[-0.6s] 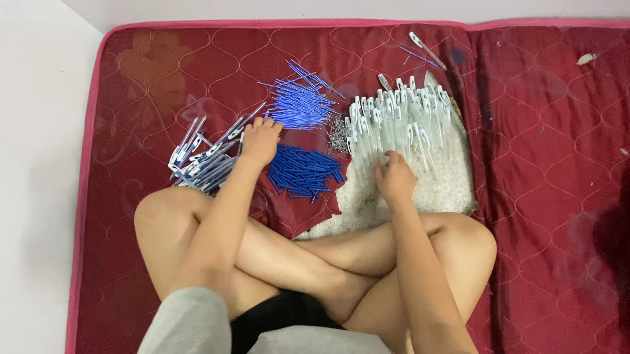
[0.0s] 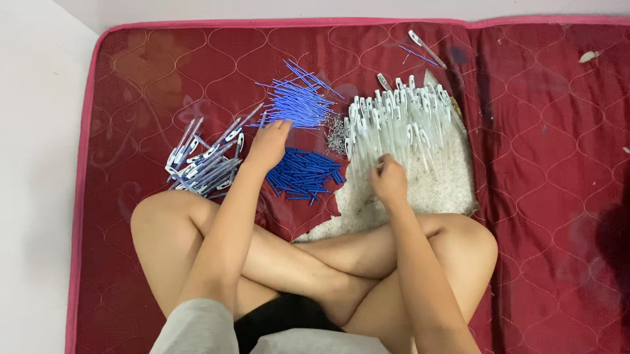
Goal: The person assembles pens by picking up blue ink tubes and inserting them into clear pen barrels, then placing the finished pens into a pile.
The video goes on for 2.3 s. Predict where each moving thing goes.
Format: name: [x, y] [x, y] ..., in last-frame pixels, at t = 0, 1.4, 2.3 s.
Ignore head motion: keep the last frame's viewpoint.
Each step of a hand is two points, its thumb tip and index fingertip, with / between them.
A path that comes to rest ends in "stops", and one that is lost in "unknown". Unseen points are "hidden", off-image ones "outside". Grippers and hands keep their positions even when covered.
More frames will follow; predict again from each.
blue ink tube: hidden [340, 170] [357, 168]
clear pen barrel with white clip: [380, 162] [360, 166] [381, 153]
left hand: [284, 137]/[290, 126] [341, 177]/[343, 181] [349, 179]/[354, 177]
right hand: [375, 170]/[380, 165] [343, 178]/[344, 169] [381, 150]/[377, 151]

